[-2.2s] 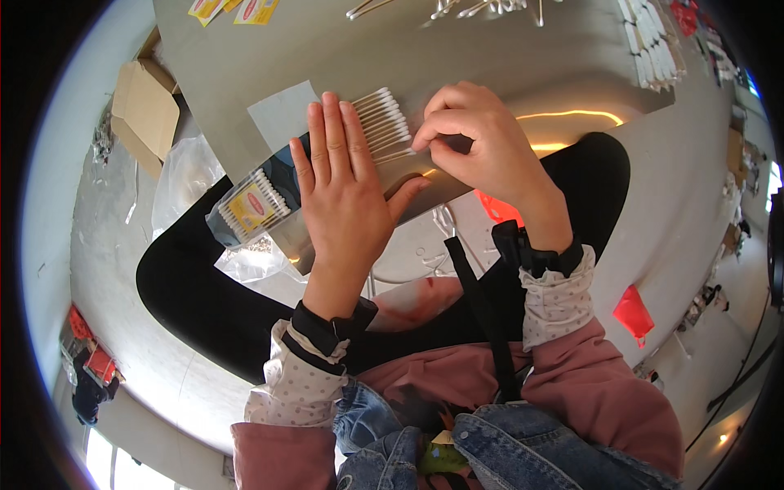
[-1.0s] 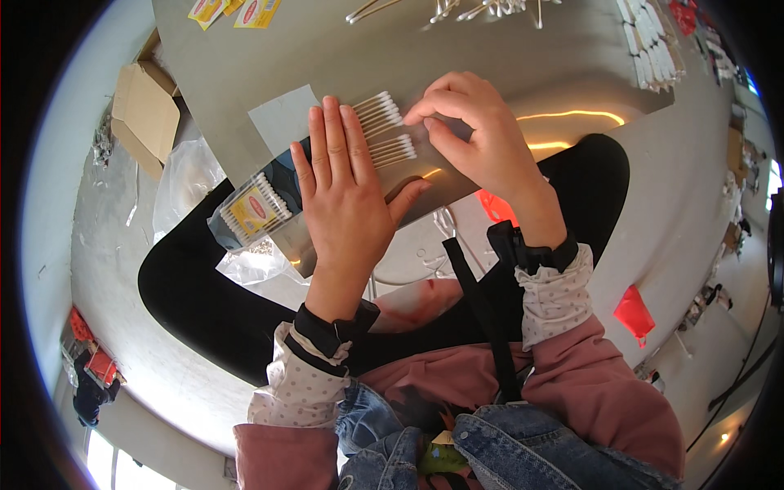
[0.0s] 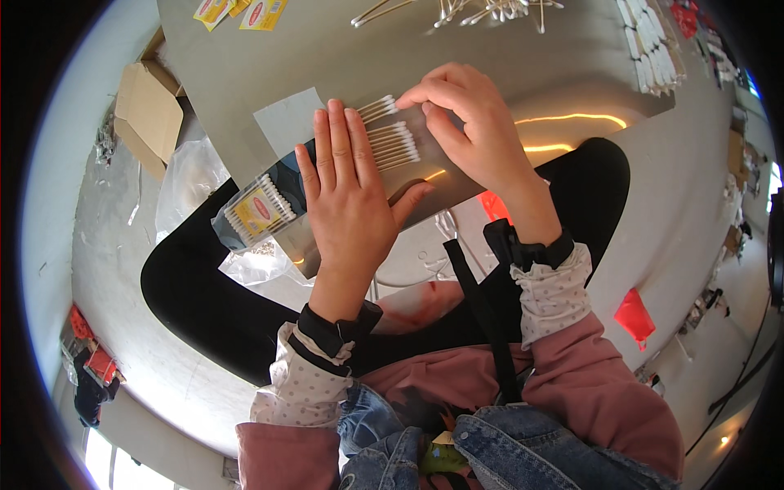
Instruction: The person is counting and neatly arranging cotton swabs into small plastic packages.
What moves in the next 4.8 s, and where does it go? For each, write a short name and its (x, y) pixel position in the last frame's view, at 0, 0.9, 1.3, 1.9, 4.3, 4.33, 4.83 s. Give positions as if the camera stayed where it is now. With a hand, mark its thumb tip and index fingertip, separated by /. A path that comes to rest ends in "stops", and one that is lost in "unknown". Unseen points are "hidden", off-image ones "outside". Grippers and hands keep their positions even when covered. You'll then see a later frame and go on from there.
row of cotton swabs: (383, 134) (383, 139) (382, 140) (386, 143) (378, 160) (376, 161) (361, 170)
right hand: (428, 110)/(412, 108) (426, 107)/(401, 99) (427, 109)/(400, 99) (424, 135)/(415, 116) (474, 106)/(421, 79) (461, 110)/(410, 83) (357, 115)/(367, 60)

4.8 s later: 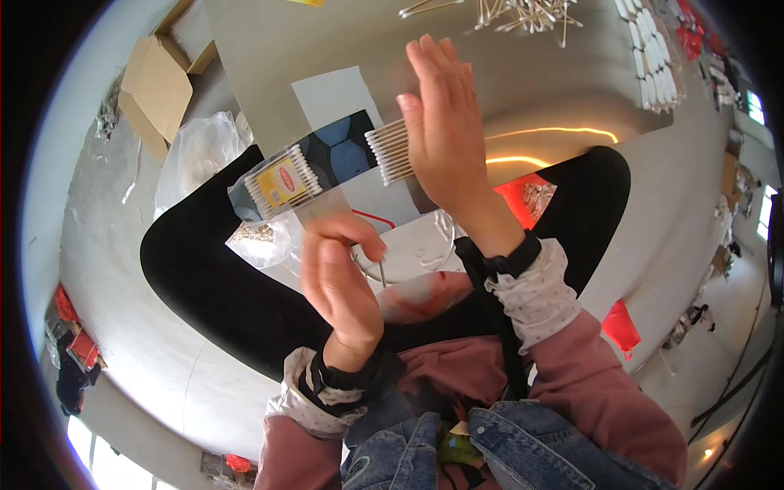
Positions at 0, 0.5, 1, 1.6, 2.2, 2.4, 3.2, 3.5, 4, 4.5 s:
row of cotton swabs: (393, 151) (395, 143) (406, 141) (406, 141) (406, 141) (406, 141) (406, 141) (406, 141) (387, 139) (359, 142)
single cotton swab: hidden hidden (415, 170) (410, 166) (625, 185) hidden hidden hidden hidden hidden
single cotton swab: hidden (435, 4) (435, 4) (435, 4) (435, 4) (435, 4) (403, 42) (399, 116) hidden hidden
left hand: (319, 247)/(356, 229) (394, 218)/(390, 213) (422, 229)/(415, 226) (413, 219)/(409, 210) (423, 202)/(416, 160) (427, 202)/(415, 157) (432, 216)/(418, 170) (434, 215)/(418, 168) (358, 192)/(350, 179) (324, 182)/(308, 162)
right hand: (397, 97)/(414, 48) (388, 92)/(394, 51) (427, 173)/(431, 173) (434, 174)/(435, 175) (630, 202)/(635, 191) (629, 234)/(632, 226) (431, 31)/(423, 33) (431, 104)/(420, 107) (392, 83)/(406, 43) (365, 91)/(345, 50)

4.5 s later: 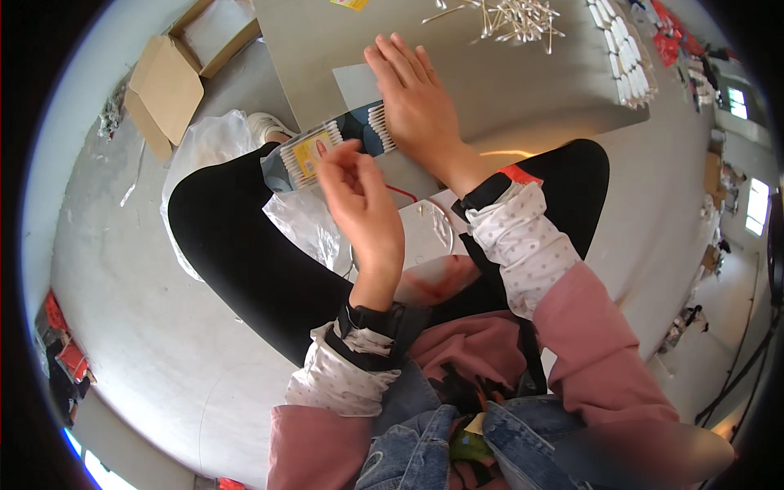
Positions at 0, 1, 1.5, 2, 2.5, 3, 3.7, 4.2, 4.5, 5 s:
row of cotton swabs: (383, 127) (381, 126) (381, 125) (381, 125) (381, 125) (381, 125) (367, 126) (376, 128) (366, 133) (350, 139)
clear swab package with yellow label: (310, 154) (310, 154) (310, 154) (310, 154) (310, 154) (310, 154) (310, 154) (310, 154) (313, 154) (327, 152)
left hand: (353, 159)/(339, 141) (387, 164)/(383, 145) (386, 162)/(380, 139) (384, 160)/(376, 138) (385, 158)/(371, 132) (384, 154)/(359, 124) (341, 114)/(318, 84) (328, 113)/(287, 83) (324, 150)/(298, 124) (295, 107)/(306, 135)

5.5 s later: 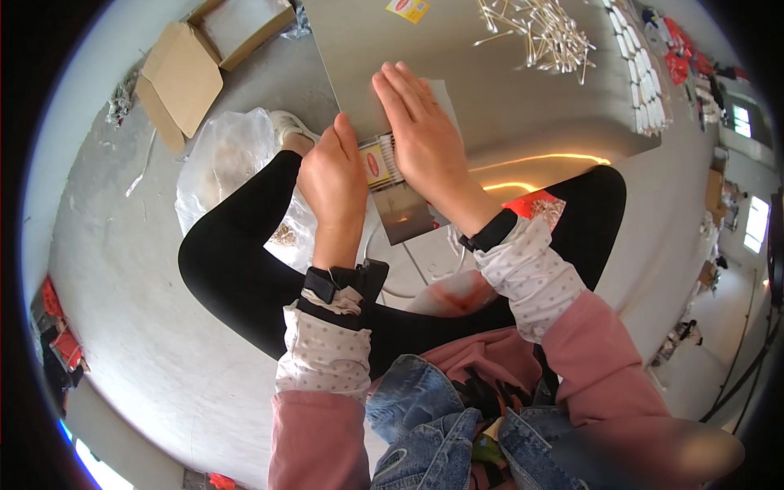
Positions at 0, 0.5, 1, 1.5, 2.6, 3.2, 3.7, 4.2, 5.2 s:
clear swab package with yellow label: (372, 163) (372, 165) (371, 167) (361, 169) (358, 170) (361, 169) (360, 170) (361, 168) (367, 169)
left hand: (343, 116)/(348, 143) (352, 117)/(350, 144) (379, 192)/(364, 132) (290, 156)/(305, 161) (317, 177)/(330, 163) (320, 174)/(333, 157) (321, 172)/(334, 159) (321, 169)/(334, 160) (341, 168)/(305, 152)
right hand: (396, 117)/(384, 76) (348, 126)/(338, 87) (433, 112)/(398, 82) (431, 109)/(401, 82) (383, 145)/(380, 94) (383, 145)/(378, 94) (381, 146)/(374, 97) unknown

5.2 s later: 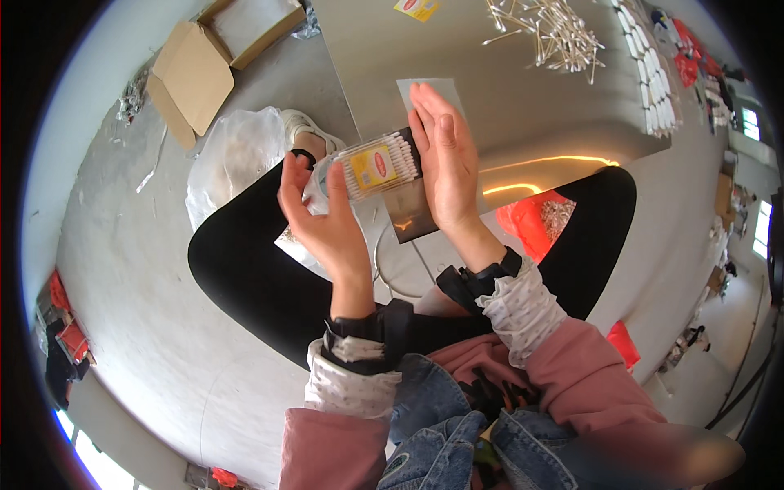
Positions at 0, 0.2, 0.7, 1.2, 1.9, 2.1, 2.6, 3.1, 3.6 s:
clear swab package with yellow label: (374, 167) (374, 165) (382, 164) (407, 155) stops
small bunch of cotton swabs: hidden hidden hidden (511, 19) (454, 37) (455, 69) (458, 70) (454, 84) (466, 83)
single cotton swab: hidden hidden hidden hidden (517, 7) (517, 7) (501, 40) (493, 48) hidden
single cotton swab: hidden hidden hidden hidden hidden hidden hidden (481, 34) (454, 27)
left hand: (348, 165)/(313, 150) (381, 188)/(362, 132) (392, 190)/(381, 136) (400, 159)/(385, 98) (438, 88)/(448, 42) (439, 89)/(453, 48) (425, 85)/(428, 77) (426, 85)/(430, 80) (437, 115)/(441, 80)
right hand: (448, 115)/(422, 86) (441, 116)/(413, 87) (411, 131)/(390, 96) (482, 72)/(499, 33) (479, 58)/(470, 44) (467, 87)/(459, 68) (496, 70)/(495, 65) (473, 100)/(465, 90) (459, 32)/(451, 26)

